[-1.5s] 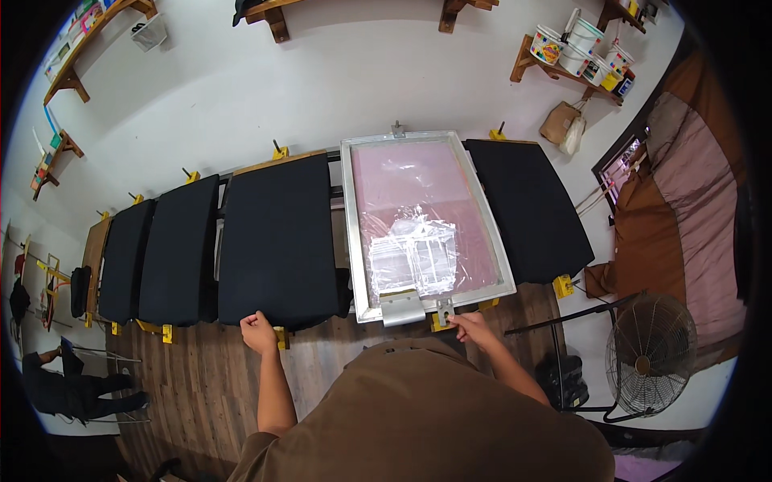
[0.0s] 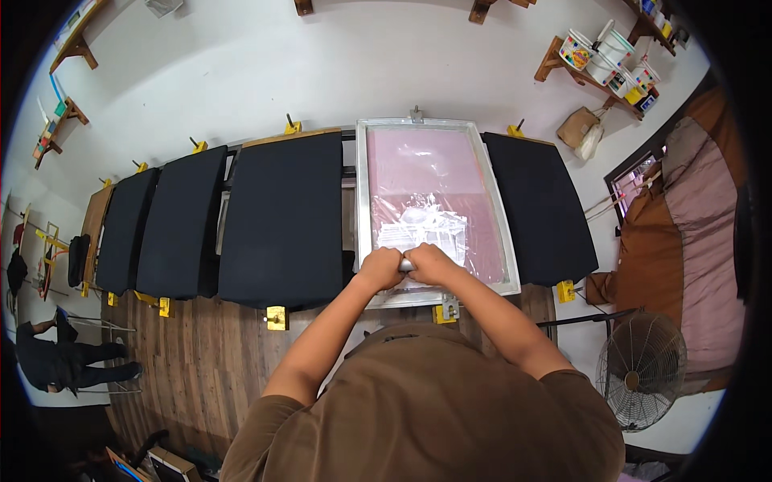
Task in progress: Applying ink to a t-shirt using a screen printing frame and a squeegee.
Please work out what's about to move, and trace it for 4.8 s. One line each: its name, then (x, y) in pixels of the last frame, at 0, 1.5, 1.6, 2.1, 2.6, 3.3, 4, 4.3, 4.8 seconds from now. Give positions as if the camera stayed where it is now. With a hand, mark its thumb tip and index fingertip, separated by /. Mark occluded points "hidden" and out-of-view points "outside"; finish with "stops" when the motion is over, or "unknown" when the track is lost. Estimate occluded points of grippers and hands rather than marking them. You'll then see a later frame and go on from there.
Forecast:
metal-handled squeegee: (405, 266) (406, 273) (405, 270) (405, 256) (403, 258) (409, 275) (396, 223) (395, 226) (398, 235)
left hand: (398, 276)/(395, 267) (397, 277)/(393, 271) (397, 275)/(394, 267) (393, 264)/(391, 256) (392, 265)/(390, 258) (393, 275)/(396, 271) (387, 231)/(387, 221) (388, 233)/(387, 223) (388, 237)/(388, 230)
right hand: (411, 276)/(412, 266) (410, 281)/(413, 271) (410, 279)/(413, 270) (413, 265)/(417, 257) (409, 266)/(412, 258) (414, 280)/(413, 268) (404, 230)/(404, 221) (404, 233)/(405, 223) (405, 239)/(405, 228)

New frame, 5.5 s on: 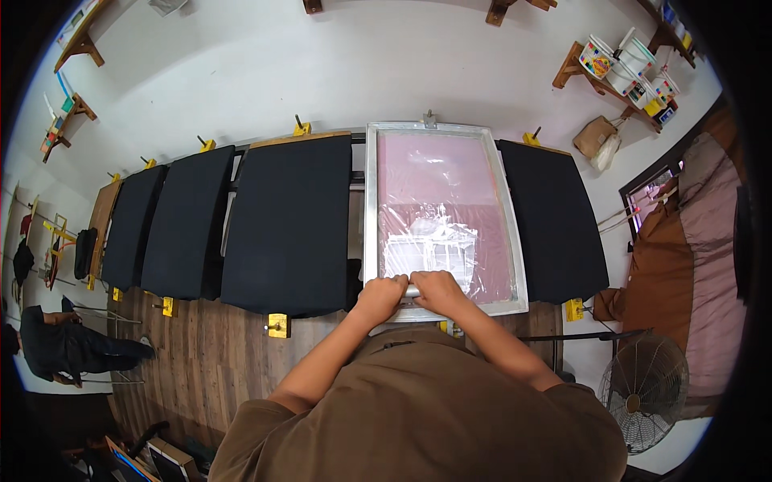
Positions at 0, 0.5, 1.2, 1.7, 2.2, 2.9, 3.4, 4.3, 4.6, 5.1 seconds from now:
metal-handled squeegee: (411, 292) (410, 263) (407, 237) (407, 235) (407, 237) (409, 284) (410, 304) (408, 230) (406, 233) (406, 245)
left hand: (397, 292)/(398, 287) (401, 273)/(399, 264) (398, 246)/(396, 237) (397, 244)/(397, 237) (398, 245)/(397, 236) (396, 284)/(400, 276) (397, 301)/(400, 296) (399, 241)/(398, 229) (398, 241)/(397, 230) (398, 251)/(397, 240)
right hand: (418, 295)/(418, 284) (418, 273)/(417, 262) (414, 246)/(412, 236) (412, 245)/(412, 234) (413, 246)/(413, 236) (418, 293)/(413, 275) (419, 309)/(416, 293) (417, 240)/(417, 232) (415, 240)/(417, 232) (414, 251)/(417, 242)

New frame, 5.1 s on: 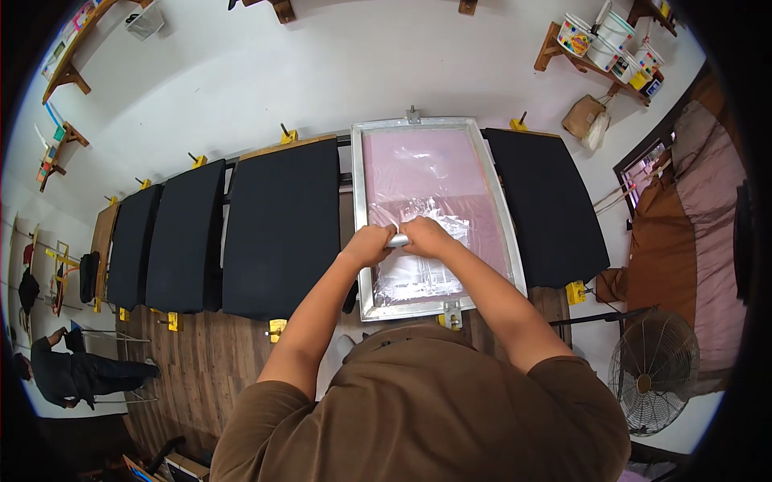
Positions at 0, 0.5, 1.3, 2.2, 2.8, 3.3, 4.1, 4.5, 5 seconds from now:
metal-handled squeegee: (398, 241) (403, 270) (405, 293) (404, 296) (403, 274) (397, 236) (399, 235) (397, 234) (399, 254)
left hand: (391, 248)/(389, 237) (390, 275)/(390, 265) (393, 295)/(392, 286) (394, 298)/(393, 290) (393, 284)/(390, 273) (391, 248)/(389, 236) (391, 245)/(390, 235) (389, 242)/(388, 231) (388, 258)/(389, 250)
right hand: (406, 247)/(409, 237) (410, 278)/(414, 265) (413, 296)/(416, 285) (413, 300)/(415, 289) (413, 283)/(414, 272) (409, 247)/(410, 236) (408, 244)/(409, 234) (407, 241)/(408, 231) (409, 259)/(409, 249)

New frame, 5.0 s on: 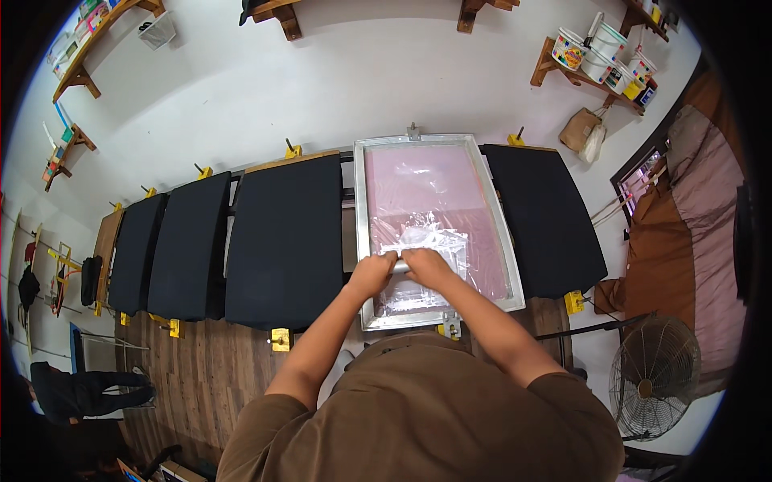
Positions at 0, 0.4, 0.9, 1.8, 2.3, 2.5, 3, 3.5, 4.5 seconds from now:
metal-handled squeegee: (399, 266) (405, 296) (403, 284) (397, 251) (406, 304) (405, 304) (397, 256) (404, 284) (395, 246)
left hand: (388, 270)/(390, 262) (393, 297)/(395, 290) (394, 290)/(393, 280) (389, 259)/(389, 248) (394, 307)/(394, 300) (394, 307)/(393, 300) (390, 264)/(389, 253) (391, 286)/(394, 278) (387, 254)/(387, 243)
right hand: (408, 271)/(408, 261) (413, 302)/(411, 288) (413, 291)/(414, 282) (407, 258)/(407, 248) (415, 307)/(416, 296) (412, 308)/(415, 299) (409, 263)/(408, 253) (413, 291)/(409, 276) (405, 253)/(403, 243)

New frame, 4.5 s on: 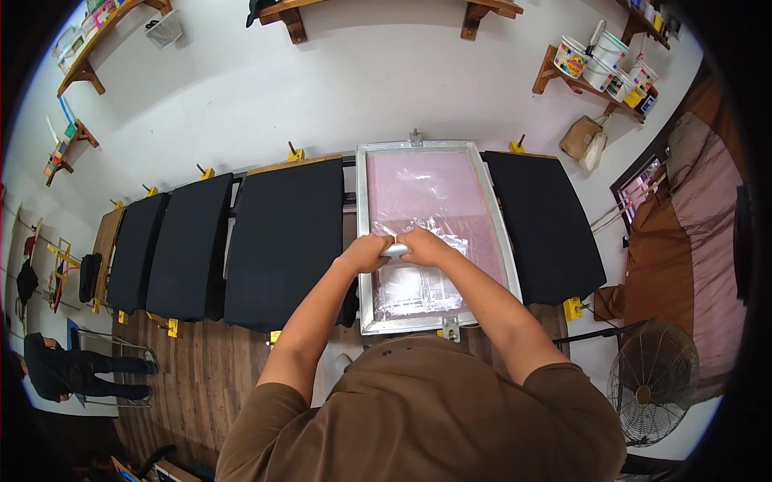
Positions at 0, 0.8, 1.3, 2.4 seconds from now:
metal-handled squeegee: (396, 251) (396, 263) (406, 305) (396, 261)
left hand: (387, 258)/(388, 247) (390, 271)/(392, 255) (395, 307)/(398, 296) (389, 266)/(390, 257)
right hand: (405, 257)/(404, 248) (405, 269)/(404, 257) (414, 309)/(413, 297) (407, 268)/(404, 256)

